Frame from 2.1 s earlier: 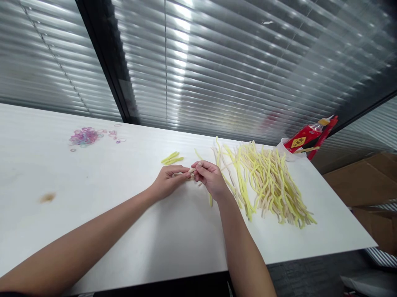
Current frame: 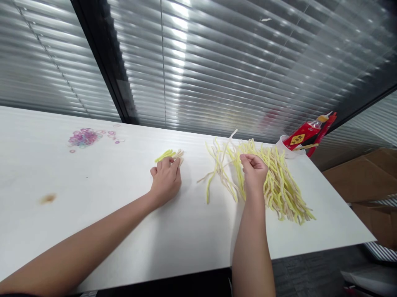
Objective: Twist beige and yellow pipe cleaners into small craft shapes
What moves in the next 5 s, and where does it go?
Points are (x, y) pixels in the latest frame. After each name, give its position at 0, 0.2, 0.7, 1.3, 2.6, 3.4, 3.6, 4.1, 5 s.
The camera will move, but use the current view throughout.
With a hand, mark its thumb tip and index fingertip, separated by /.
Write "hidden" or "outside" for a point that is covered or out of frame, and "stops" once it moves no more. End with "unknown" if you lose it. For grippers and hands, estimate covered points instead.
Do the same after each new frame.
beige pipe cleaner: (237, 155) (233, 154) (218, 150) (206, 180) (227, 153) (201, 165) (201, 165) (201, 164) (199, 161)
beige pipe cleaner: (221, 172) (211, 168) (203, 166) (203, 166) (203, 166) (203, 166) (203, 166) (203, 166) hidden
left hand: (178, 168)/(183, 161) (182, 168)/(186, 162) (186, 170)/(190, 165) (180, 166)/(185, 164) (186, 170)/(188, 166) (190, 180)/(187, 169) (190, 180)/(187, 169) (185, 167)/(187, 164) (191, 177)/(192, 164)
right hand: (242, 155)/(243, 157) (240, 156)/(239, 157) (224, 157)/(223, 159) (199, 176)/(197, 172) (224, 153)/(218, 156) (216, 160)/(221, 168) (213, 161)/(220, 169) (213, 160)/(218, 167) (203, 157)/(200, 155)

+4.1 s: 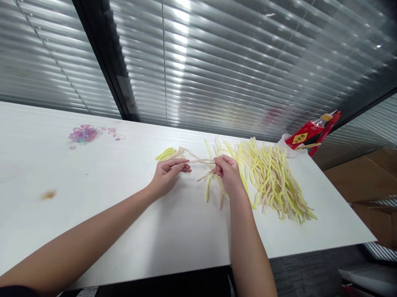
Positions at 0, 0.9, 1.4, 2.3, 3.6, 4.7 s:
left hand: (185, 165)/(188, 162) (192, 175)/(193, 162) (195, 180)/(194, 164) (194, 174)/(192, 171) (196, 175)/(194, 179) (196, 177)/(193, 179)
right hand: (214, 158)/(219, 165) (204, 154)/(201, 153) (209, 153)/(203, 155) (200, 159)/(200, 157) (206, 155)/(204, 165) (217, 151)/(209, 155)

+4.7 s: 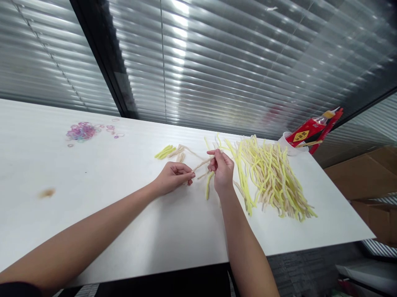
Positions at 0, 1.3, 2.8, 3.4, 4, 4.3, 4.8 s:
beige pipe cleaner: (201, 164) (198, 161) (186, 162) (186, 163) (186, 164) (185, 164) (183, 157)
left hand: (196, 175)/(193, 178) (193, 169)/(192, 172) (185, 159)/(181, 163) (184, 158)/(179, 163) (184, 157)/(179, 165) (185, 158)/(181, 161) (190, 165)/(187, 160)
right hand: (217, 149)/(208, 153) (200, 156)/(201, 151) (194, 170)/(182, 165) (193, 165)/(185, 164) (189, 168)/(184, 170) (191, 166)/(189, 166) (209, 167)/(212, 166)

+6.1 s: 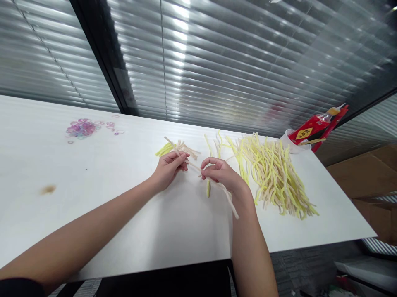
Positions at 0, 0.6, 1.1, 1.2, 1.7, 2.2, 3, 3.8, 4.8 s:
beige pipe cleaner: (204, 173) (214, 160) (209, 155) (206, 156) (189, 161) (188, 161) (189, 162) (191, 164) (189, 161)
left hand: (186, 155)/(188, 156) (189, 159)/(190, 164) (191, 162)/(190, 166) (191, 161)/(191, 163) (186, 159)/(187, 158) (186, 156)/(187, 158) (183, 155)/(183, 156) (194, 168)/(192, 173) (191, 164)/(188, 164)
right hand: (202, 172)/(202, 169) (212, 159)/(206, 157) (209, 156)/(208, 158) (208, 157)/(207, 160) (198, 166)/(199, 169) (197, 167)/(196, 166) (199, 168)/(197, 165) (193, 162)/(191, 158) (190, 163)/(191, 162)

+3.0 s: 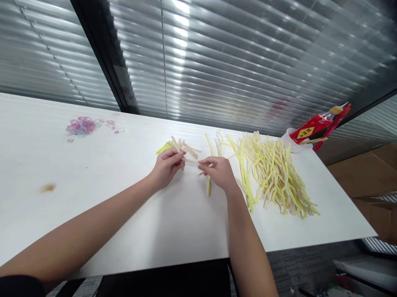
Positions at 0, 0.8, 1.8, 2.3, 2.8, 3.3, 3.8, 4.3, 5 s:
beige pipe cleaner: (192, 152) (192, 152) (192, 152) (192, 152) (192, 152) (191, 154) (194, 151) (185, 155) (187, 159)
beige pipe cleaner: (189, 161) (191, 163) (189, 160) (187, 163) (184, 160) (181, 166) (179, 173) stops
left hand: (184, 154)/(183, 154) (194, 166)/(193, 172) (191, 163)/(188, 163) (189, 161)/(187, 160) (189, 157)/(187, 152) (192, 163)/(188, 147) (190, 157)/(190, 154) (186, 154)/(187, 150) (185, 153)/(184, 155)
right hand: (199, 166)/(198, 164) (193, 160)/(192, 157) (191, 162)/(191, 161) (190, 165)/(185, 167) (196, 160)/(196, 154) (193, 161)/(191, 152) (200, 153)/(198, 151) (194, 156)/(192, 159) (189, 163)/(189, 160)

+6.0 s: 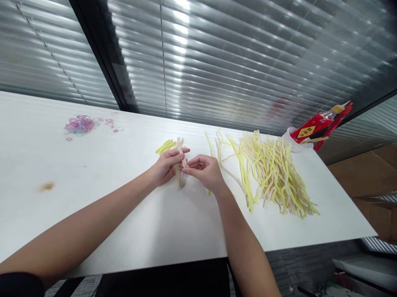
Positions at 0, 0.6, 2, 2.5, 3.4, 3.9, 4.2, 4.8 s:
beige pipe cleaner: (183, 160) (183, 170) hidden hidden hidden hidden hidden hidden
beige pipe cleaner: (179, 174) (180, 174) (187, 157) (193, 149) (191, 156) (191, 157) stops
left hand: (184, 154)/(188, 151) (184, 160)/(187, 146) (181, 153)/(184, 149) (181, 157)/(184, 151) (185, 158)/(188, 155) (188, 161)/(189, 159) (189, 161)/(192, 156) (189, 161)/(192, 163)
right hand: (182, 170)/(187, 166) (198, 157)/(199, 149) (190, 161)/(189, 157) (206, 150)/(204, 150) (199, 152)/(197, 157) (196, 158)/(195, 156) stops

